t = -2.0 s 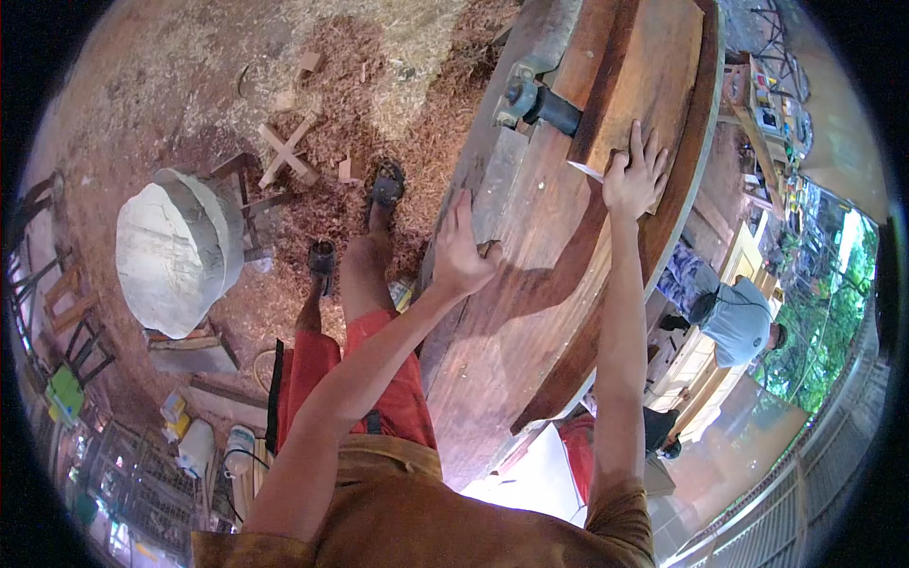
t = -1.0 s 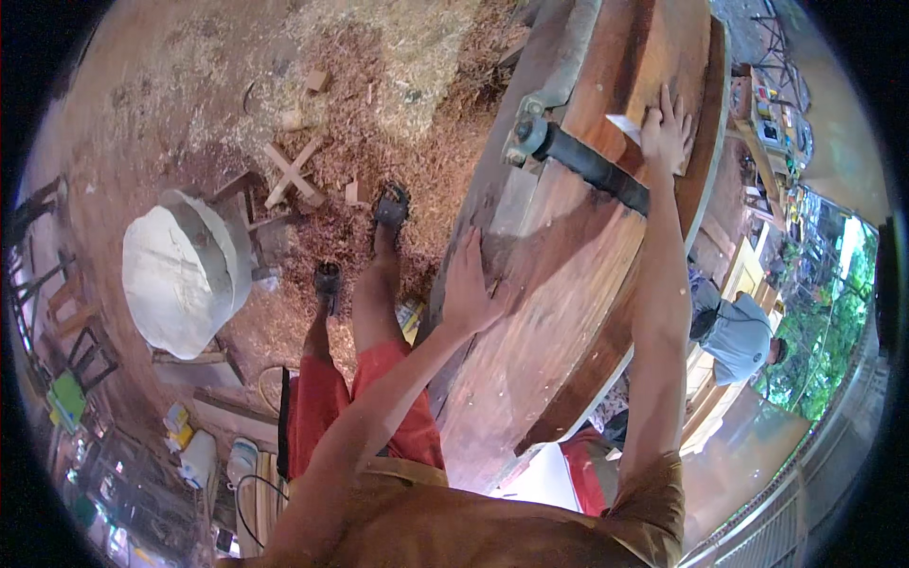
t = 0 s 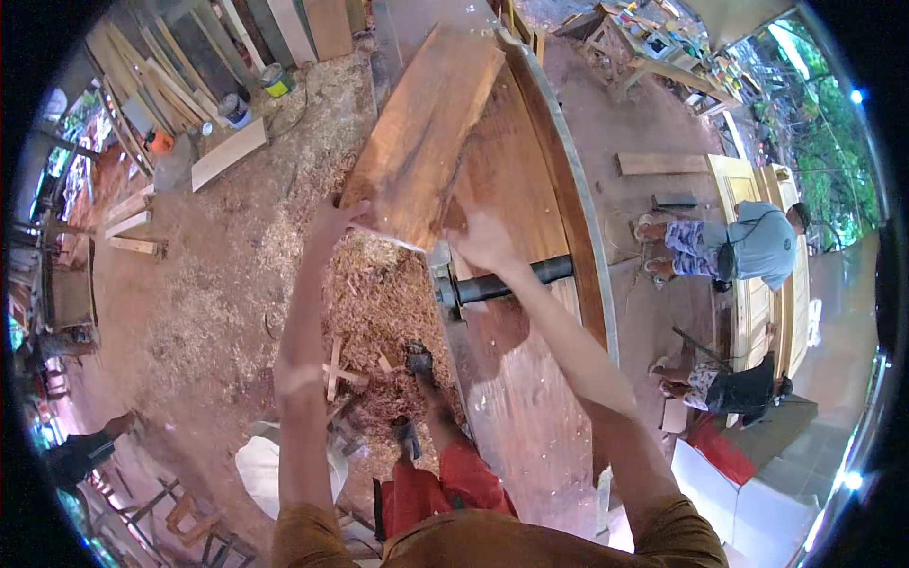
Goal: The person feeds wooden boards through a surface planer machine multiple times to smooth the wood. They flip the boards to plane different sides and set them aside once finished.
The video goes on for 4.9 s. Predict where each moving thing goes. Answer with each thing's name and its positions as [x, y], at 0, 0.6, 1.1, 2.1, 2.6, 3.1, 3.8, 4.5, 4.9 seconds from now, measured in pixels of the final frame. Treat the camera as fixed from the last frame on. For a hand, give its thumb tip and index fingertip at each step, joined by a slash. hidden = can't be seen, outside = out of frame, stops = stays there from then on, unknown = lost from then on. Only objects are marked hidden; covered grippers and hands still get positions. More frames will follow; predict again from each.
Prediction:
thick wooden board: [423, 139] [358, 274] [458, 463] [531, 453] [535, 422] [548, 390] [543, 361] [543, 298] [538, 276]
left hand: [365, 204]/[354, 203] [274, 390]/[260, 360] [308, 448]/[321, 433] [527, 446]/[535, 412] [544, 412]/[550, 376] [483, 372]/[449, 358] [485, 376]/[453, 362] stops
right hand: [445, 231]/[458, 208] [487, 228]/[462, 198] [534, 493]/[532, 477] [554, 501]/[580, 493] [537, 503]/[529, 514] [539, 503]/[556, 485] [544, 477]/[551, 455] [554, 388]/[555, 361] [552, 358]/[554, 332]

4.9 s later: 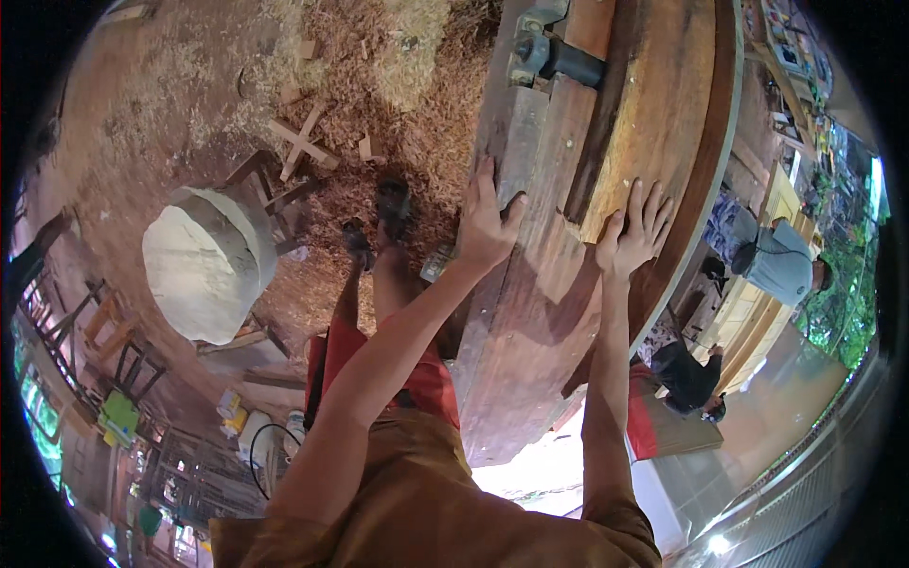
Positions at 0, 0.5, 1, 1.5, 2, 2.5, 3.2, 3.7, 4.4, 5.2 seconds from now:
thick wooden board: [653, 102] [659, 81] [661, 69] [656, 63] [661, 44] [661, 35] [666, 30] [664, 24] [665, 9] outside
right hand: [621, 208]/[636, 177] [628, 182]/[646, 152] [635, 165]/[653, 136] [641, 150]/[657, 120] [644, 144]/[659, 113] [646, 130]/[662, 101] [647, 114]/[663, 84] [649, 102]/[665, 71] [653, 79]/[668, 53] [651, 60]/[668, 37]

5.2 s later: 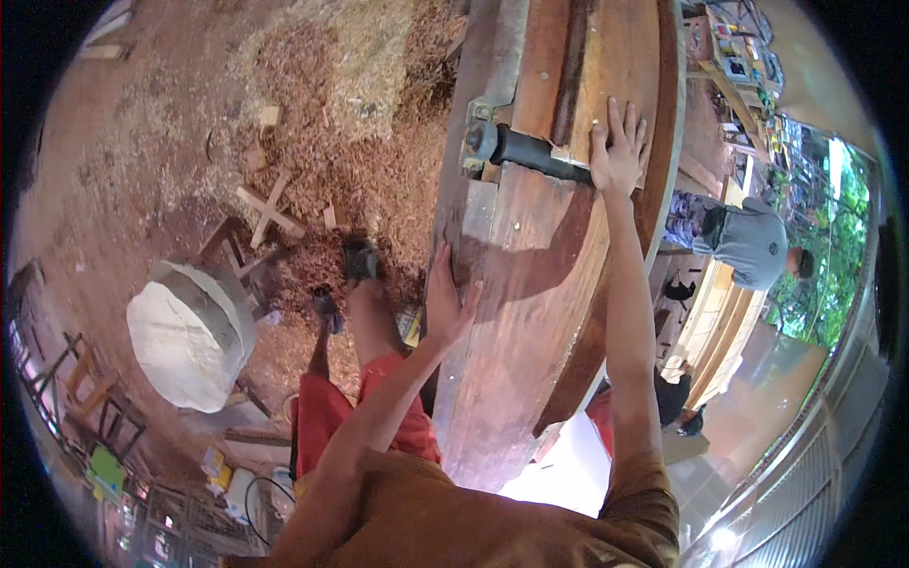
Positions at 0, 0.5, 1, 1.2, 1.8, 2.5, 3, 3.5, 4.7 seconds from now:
thick wooden board: [616, 60] [619, 40] [608, 21] [601, 26] [598, 15] outside outside [539, 162] [508, 411]
left hand: [480, 282]/[445, 246] [476, 280]/[445, 246] [435, 227]/[420, 212] [486, 71]/[478, 63] [489, 34]/[484, 35] outside [396, 162]/[372, 83] [466, 389]/[462, 311] [522, 360]/[589, 366]
right hand: [596, 127]/[613, 100] [599, 77]/[617, 55] [575, 57]/[592, 40] [576, 69]/[594, 53] [602, 81]/[629, 98] [476, 39]/[508, 55] [430, 192]/[482, 162] [526, 247]/[554, 217] [473, 470]/[508, 453]

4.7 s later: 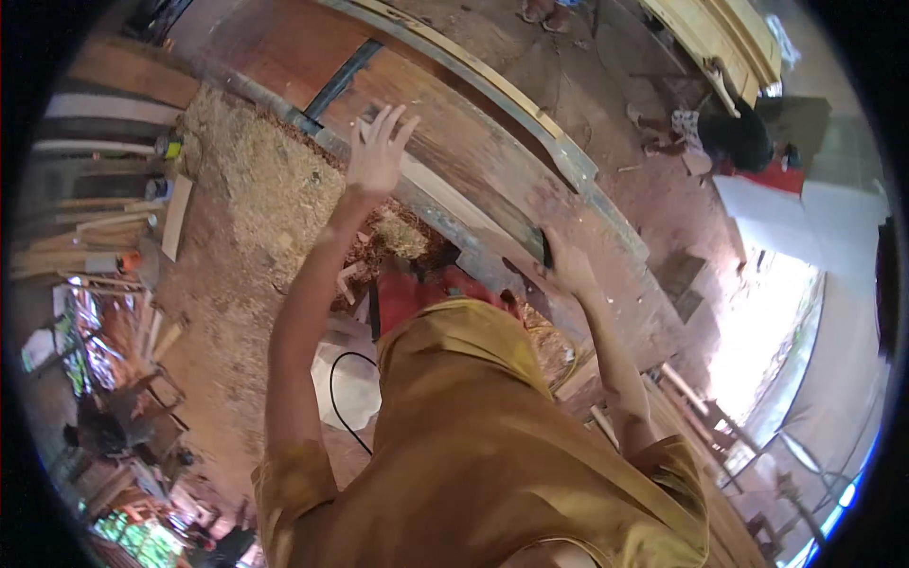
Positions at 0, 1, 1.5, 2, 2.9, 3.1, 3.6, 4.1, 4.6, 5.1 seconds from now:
thick wooden board: [454, 192] [477, 200] [450, 164] [435, 150] [414, 130] [408, 124] [386, 107] [363, 91] [353, 78] [340, 71]
left hand: [400, 161]/[411, 118] [459, 165]/[430, 135] [425, 130]/[397, 103] [409, 118]/[382, 90] [383, 100]/[360, 73] [376, 95]/[352, 69] [357, 76]/[332, 54] [330, 59]/[304, 42] [313, 41]/[290, 29] [260, 93]/[253, 105]
right hand: [540, 267]/[547, 226] [549, 277]/[562, 287] [528, 247]/[543, 255] [514, 227]/[505, 206] [480, 212]/[471, 189] [473, 203]/[464, 180] [450, 175]/[439, 154] [423, 137]/[409, 124] [394, 116]/[378, 103] [374, 104]/[361, 92]

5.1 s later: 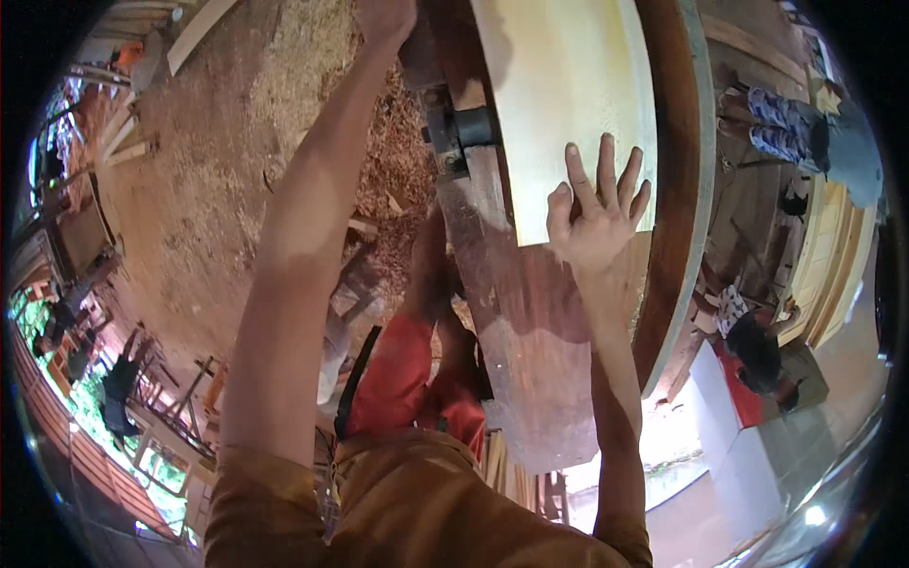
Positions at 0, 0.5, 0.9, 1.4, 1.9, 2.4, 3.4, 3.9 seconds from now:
thick wooden board: [568, 78] [560, 35] [562, 10] outside outside outside [655, 270] [591, 379]
left hand: outside outside outside outside outside/[361, 4] [452, 160]/[347, 71] [613, 38]/[684, 50] [552, 315]/[601, 326]
right hand: [564, 191]/[566, 152] [562, 139]/[565, 95] [562, 101]/[565, 62] outside outside/[471, 2] [349, 278]/[391, 178] [596, 449]/[645, 426] [557, 467]/[586, 461]

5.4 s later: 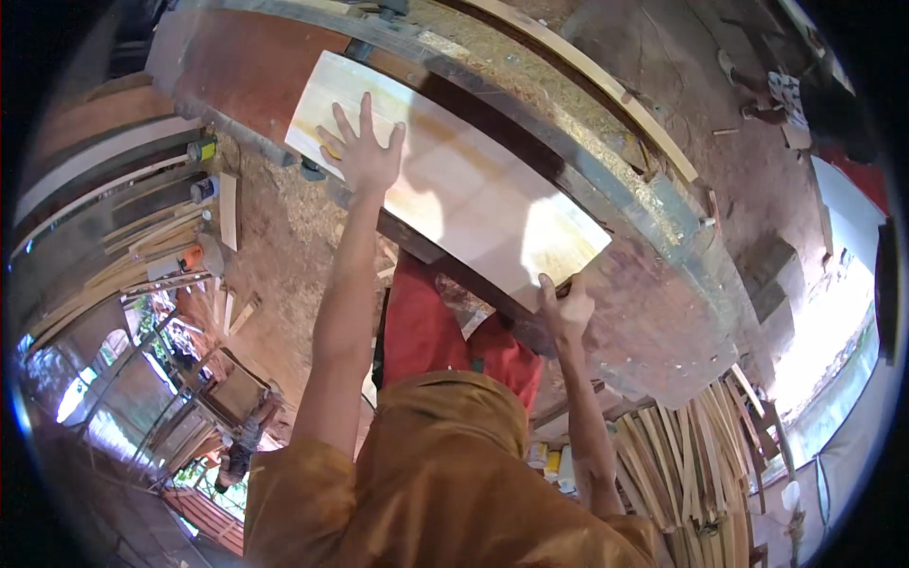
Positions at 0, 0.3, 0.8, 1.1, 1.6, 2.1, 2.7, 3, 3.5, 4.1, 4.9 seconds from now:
thick wooden board: [447, 177] [441, 173] [415, 155] [401, 144] [372, 124] [344, 104] [320, 93] [317, 90] [292, 88] [270, 55] [164, 149]
right hand: [544, 275]/[564, 283] [548, 261]/[554, 241] [513, 253]/[501, 227] [496, 237]/[481, 210] [466, 208]/[450, 185] [429, 166]/[408, 145] [389, 137]/[366, 121] [361, 123]/[341, 107] [325, 106]/[306, 90] [270, 52]/[275, 20] [236, 188]/[223, 126]

